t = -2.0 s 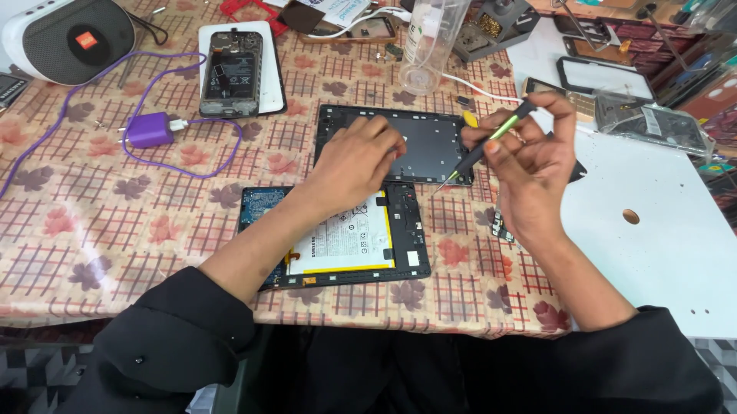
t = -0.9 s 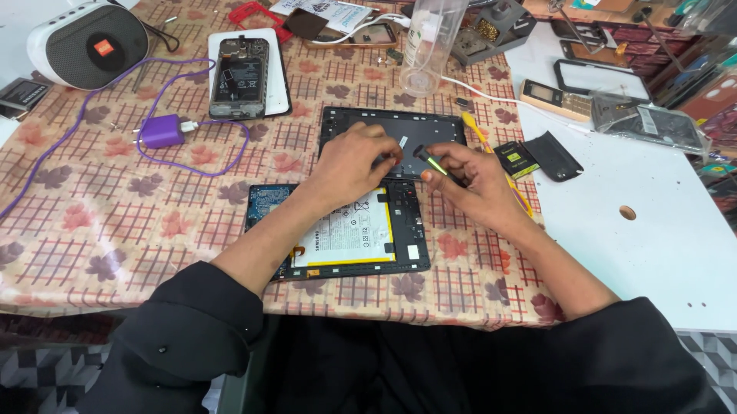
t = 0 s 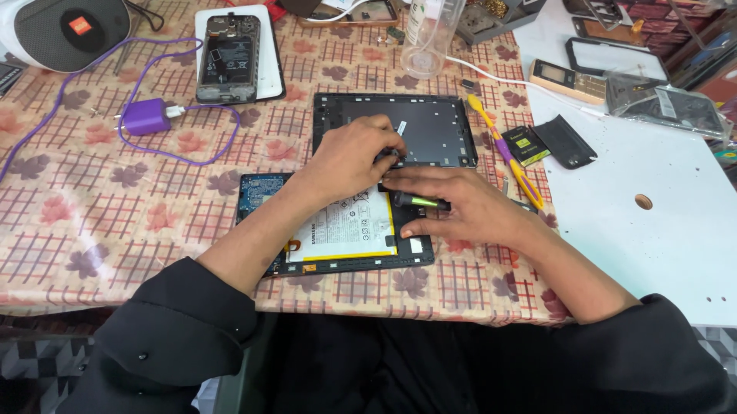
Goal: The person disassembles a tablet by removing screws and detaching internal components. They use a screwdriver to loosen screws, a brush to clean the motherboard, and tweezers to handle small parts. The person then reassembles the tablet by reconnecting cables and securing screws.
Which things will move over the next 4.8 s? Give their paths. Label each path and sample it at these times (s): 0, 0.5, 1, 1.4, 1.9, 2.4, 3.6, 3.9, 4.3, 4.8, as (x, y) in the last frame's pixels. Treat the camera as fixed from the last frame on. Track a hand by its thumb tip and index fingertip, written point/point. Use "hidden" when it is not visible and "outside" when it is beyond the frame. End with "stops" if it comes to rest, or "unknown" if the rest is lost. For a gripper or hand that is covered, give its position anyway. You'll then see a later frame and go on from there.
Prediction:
black and green screwdriver: (428, 202) (421, 192) (518, 119) (553, 84) (452, 205) (462, 213) (468, 202) (474, 193) stops
narrow black plastic inner cover: (411, 219) (411, 219) (474, 189) (495, 98) (488, 124) stops
left hand: (389, 162)/(398, 155) (383, 151)/(392, 142) (412, 167)/(420, 156) (408, 201)/(422, 187) (399, 225)/(406, 218) (411, 226)/(410, 219) (417, 223)/(419, 209) (403, 226)/(408, 193) (405, 228)/(407, 185) (406, 230)/(403, 187)
right hand: (406, 239)/(388, 188) (418, 244)/(386, 155) (509, 164)/(487, 93) (519, 96)/(538, 58) (446, 223)/(429, 212) (468, 223)/(462, 213) (474, 210)/(472, 198) (449, 181)/(438, 175) (457, 193)/(424, 187) (440, 204)/(414, 193)

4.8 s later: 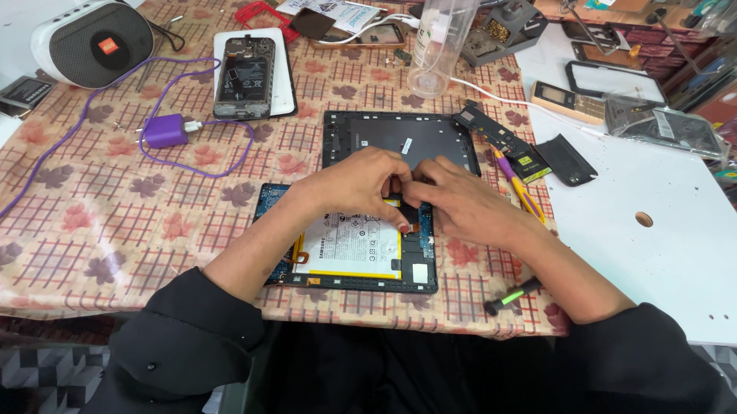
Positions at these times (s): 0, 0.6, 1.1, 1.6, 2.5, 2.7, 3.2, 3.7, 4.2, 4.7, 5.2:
black and green screwdriver: (517, 293) (518, 291) (472, 263) (259, 98) (283, 146) stops
opened tablet with white battery: (346, 238) (332, 241) (325, 230) (325, 245) (327, 247) (326, 247) (324, 248) (324, 246) (323, 246) (324, 246) (309, 251)
small blue circuit board: (426, 230) (426, 230) (426, 230) (426, 230) (426, 230) (426, 230) (409, 244) (408, 243) (402, 258) (400, 257) (393, 264)
left hand: (404, 236)/(403, 194) (497, 349)/(506, 311) (443, 270)/(449, 265) (259, 98)/(258, 83) (378, 219)/(371, 207) (378, 224)/(376, 210) (395, 224)/(384, 212) (396, 230)/(394, 207) (396, 234)/(390, 211) (393, 230)/(393, 198) (378, 235)/(379, 201)
right hand: (438, 212)/(412, 201) (433, 216)/(406, 207) (416, 227)/(396, 205) (422, 219)/(396, 207) (420, 219)/(399, 212) (427, 215)/(406, 210) (425, 224)/(407, 208) (414, 218)/(406, 201) (413, 242)/(405, 208) (416, 252)/(410, 227) (404, 254)/(402, 233)

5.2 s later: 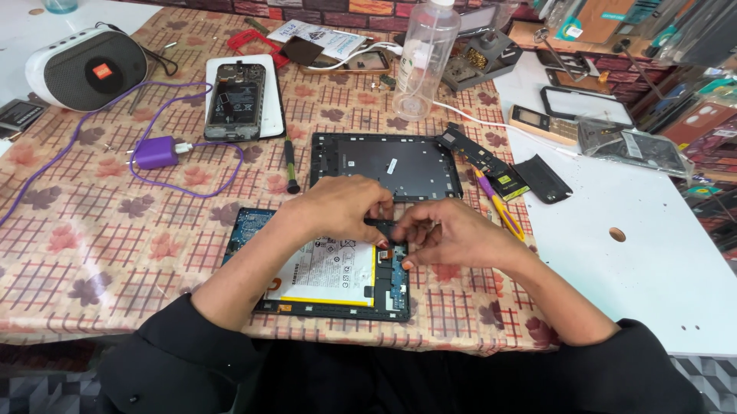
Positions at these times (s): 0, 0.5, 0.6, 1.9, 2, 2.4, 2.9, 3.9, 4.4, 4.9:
opened tablet with white battery: (317, 262) (313, 260) (310, 260) (299, 245) stops
small blue circuit board: (398, 274) (399, 239) (413, 221) (439, 238) (419, 251) (412, 239) (416, 240) (421, 225) (423, 234) (422, 234)
yellow and purple toothbrush: (488, 190) (488, 190) (488, 190) (534, 205) (524, 215) (521, 205) (494, 226) (482, 220) (494, 228) (494, 226)
left hand: (380, 247)/(381, 215) (369, 241)/(372, 214) (366, 236)/(368, 211) (423, 278)/(427, 266) (422, 275)/(431, 248) (389, 167)/(404, 152) (414, 271)/(401, 220) (416, 263)/(412, 221) (418, 263)/(407, 231) (393, 234)/(408, 232)
right hand: (406, 266)/(403, 245) (418, 234)/(412, 223) (436, 218)/(426, 207) (560, 223)/(552, 198) (544, 237)/(535, 210) (538, 223)/(531, 199) (517, 227)/(495, 214) (504, 226)/(490, 210) (515, 231)/(500, 213) (516, 235)/(500, 217)

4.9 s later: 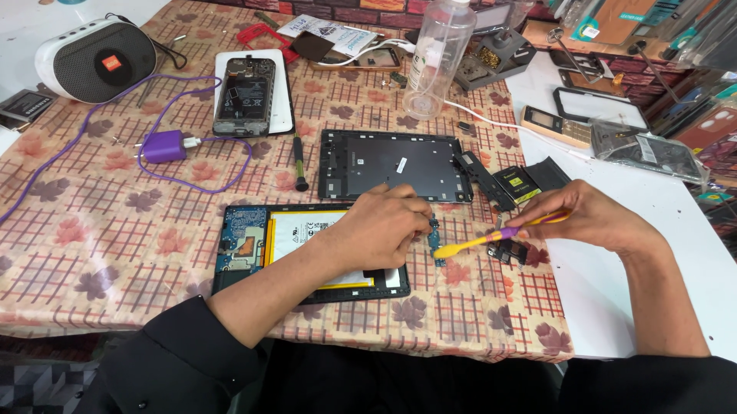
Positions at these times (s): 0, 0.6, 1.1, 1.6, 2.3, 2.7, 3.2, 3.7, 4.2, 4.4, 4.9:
yellow and purple toothbrush: (507, 233) (506, 231) (508, 238) (505, 234) (498, 221) (499, 218) (497, 229) (500, 213) (515, 206) (512, 225) (511, 217)
left hand: (404, 238)/(419, 237) (398, 239)/(418, 236) (396, 240)/(418, 236) (398, 242)/(420, 235) (412, 241)/(440, 203) (421, 259)/(444, 204) (429, 276)/(429, 217) (428, 272)/(428, 211) (435, 275)/(428, 209) (438, 278)/(427, 206) (438, 281)/(429, 219)
right hand: (529, 242)/(513, 223) (529, 241)/(513, 222) (528, 240)/(513, 221) (526, 238)/(511, 220) (521, 228)/(508, 212) (522, 224)/(508, 209) (521, 235)/(506, 217) (523, 222)/(510, 206) (537, 216)/(526, 200) (535, 233)/(522, 216) (533, 229)/(521, 210)

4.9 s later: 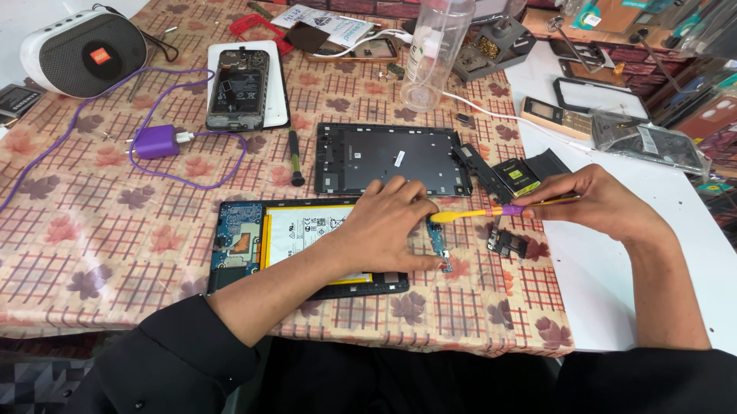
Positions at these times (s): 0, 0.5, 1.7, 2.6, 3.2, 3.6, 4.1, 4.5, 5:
small blue circuit board: (438, 241) (438, 243) (434, 243) (427, 230) (427, 236) (428, 237) (426, 235) (436, 234) (438, 233)
yellow and purple toothbrush: (509, 209) (505, 211) (505, 205) (513, 206) (505, 226) (495, 229) (488, 225) (503, 224) (507, 226)
left hand: (437, 274)/(427, 213) (432, 274)/(428, 213) (430, 275)/(425, 214) (416, 246)/(410, 230) (422, 266)/(432, 219) (405, 247)/(434, 226) (401, 244)/(435, 220) (428, 266)/(430, 224) (428, 258)/(423, 227)
right hand: (531, 221)/(519, 203) (529, 223)/(516, 205) (526, 216)/(515, 200) (534, 214)/(524, 197) (531, 231)/(515, 212) (522, 238)/(506, 219) (511, 231)/(496, 215) (523, 230)/(508, 212) (531, 228)/(515, 211)

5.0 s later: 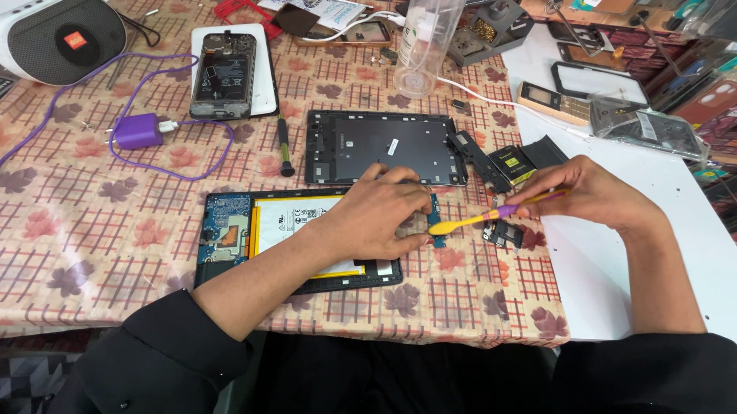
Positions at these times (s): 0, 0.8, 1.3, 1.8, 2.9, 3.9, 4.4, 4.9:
small blue circuit board: (434, 220) (431, 224) (425, 230) (418, 220) (405, 178) (385, 212) (389, 237) (382, 227)
yellow and purple toothbrush: (503, 212) (503, 204) (504, 199) (511, 187) (505, 154) (500, 171) stops
left hand: (424, 245)/(419, 214) (414, 265)/(434, 238) (419, 266)/(424, 246) (422, 260)/(432, 194) (406, 153)/(407, 152) (378, 192)/(381, 175) (382, 211)/(380, 194) (388, 187)/(390, 170)
right hand: (527, 213)/(511, 196) (523, 203)/(512, 187) (528, 204)/(515, 190) (534, 195)/(522, 178) (519, 168)/(517, 148) (389, 246)/(381, 180) (389, 222)/(382, 189) (409, 225)/(399, 213)

